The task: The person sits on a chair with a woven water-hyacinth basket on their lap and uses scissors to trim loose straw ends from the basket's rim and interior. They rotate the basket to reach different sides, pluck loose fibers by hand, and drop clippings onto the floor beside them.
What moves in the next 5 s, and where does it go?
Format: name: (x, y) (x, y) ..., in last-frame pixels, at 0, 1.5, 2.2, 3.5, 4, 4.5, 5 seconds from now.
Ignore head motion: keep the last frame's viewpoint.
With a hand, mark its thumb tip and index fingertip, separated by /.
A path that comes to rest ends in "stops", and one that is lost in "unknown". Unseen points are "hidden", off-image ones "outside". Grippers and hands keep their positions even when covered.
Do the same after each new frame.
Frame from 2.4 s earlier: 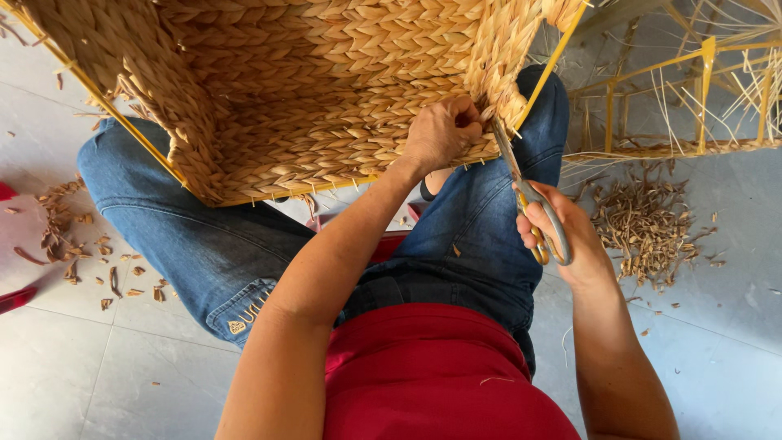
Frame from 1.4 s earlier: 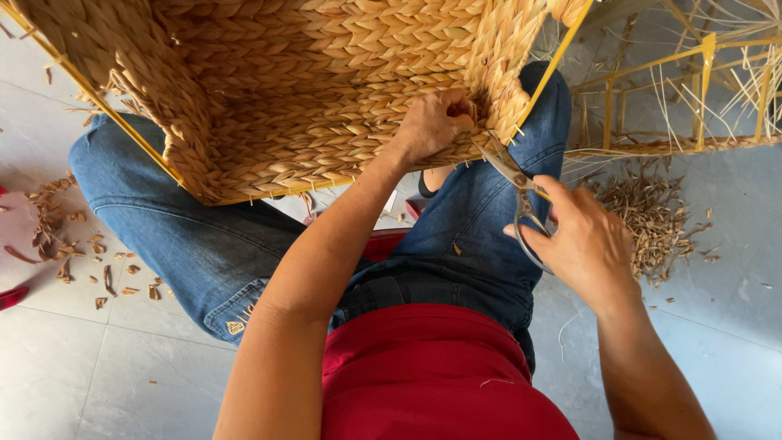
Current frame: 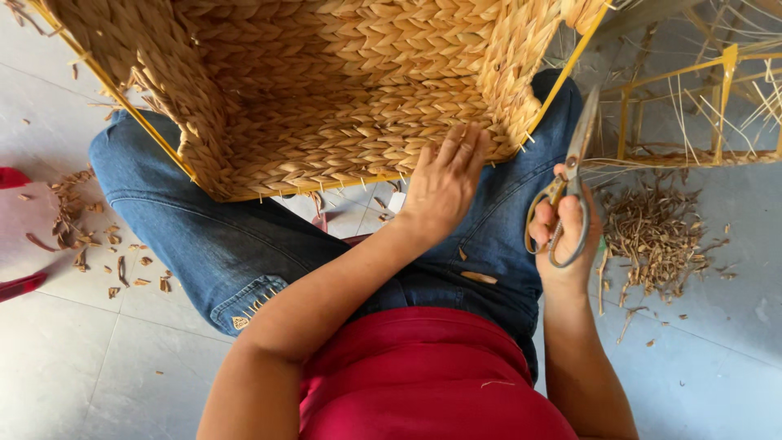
woven water-hyacinth basket: (342, 73) (366, 55) (363, 55) (358, 15) outside (392, 63) (397, 63)
large metal scissors: (572, 177) (560, 171) (560, 173) (578, 140) (588, 156) (506, 219) (432, 205)
left hand: (467, 175)/(480, 131) (426, 169)/(412, 121) (401, 119)/(401, 116) (333, 122)/(332, 111) (275, 55)/(279, 32) outside unknown
right hand: (574, 200)/(563, 172) (554, 199)/(551, 164) (544, 199)/(547, 165) (560, 154)/(557, 131) (567, 174)/(570, 145) (488, 235)/(502, 188) (431, 248)/(440, 193)

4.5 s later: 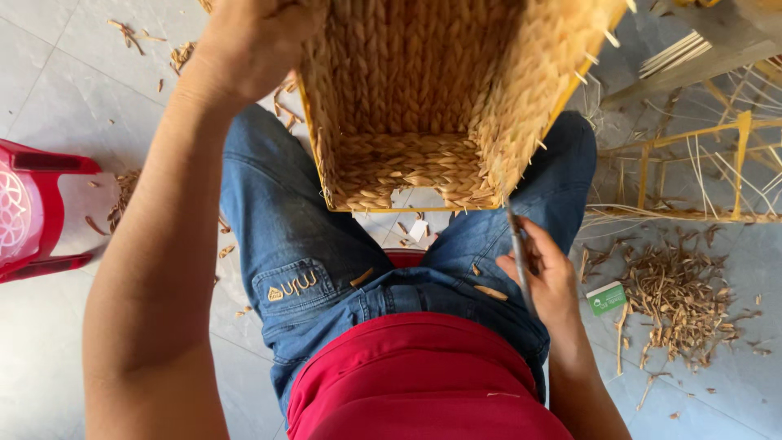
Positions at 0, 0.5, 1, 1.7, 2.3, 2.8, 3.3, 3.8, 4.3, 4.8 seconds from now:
woven water-hyacinth basket: (428, 92) (432, 97) (435, 101) (434, 96) (435, 95) (434, 95) (427, 100) (422, 102) (415, 99) (408, 101)
large metal scissors: (518, 244) (450, 224) (435, 214) (420, 206) (408, 190) (399, 183) (451, 210) (454, 214) (469, 228) (529, 247)
right hand: (500, 257)/(517, 215) (445, 264)/(459, 213) (436, 251)/(443, 199) (429, 231)/(426, 193) (405, 221)/(419, 175) (401, 202)/(406, 169) (441, 247)/(462, 199) (444, 253)/(466, 207) (466, 269)/(485, 224) (517, 283)/(533, 236)

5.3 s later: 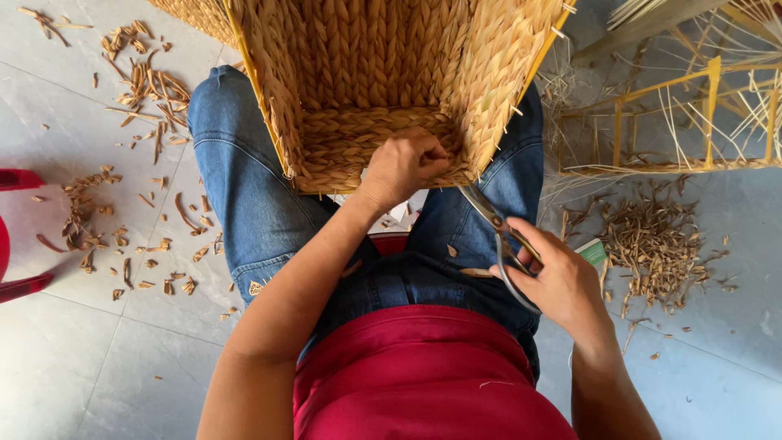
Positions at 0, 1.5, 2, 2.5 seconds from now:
large metal scissors: (500, 230) (501, 223) (482, 213) (492, 222)
left hand: (445, 165)/(440, 160) (451, 159)/(446, 157) (447, 162)/(443, 158) (432, 142)/(429, 139)
right hand: (495, 271)/(510, 221) (495, 262)/(512, 213) (480, 250)/(492, 205) (491, 250)/(501, 212)

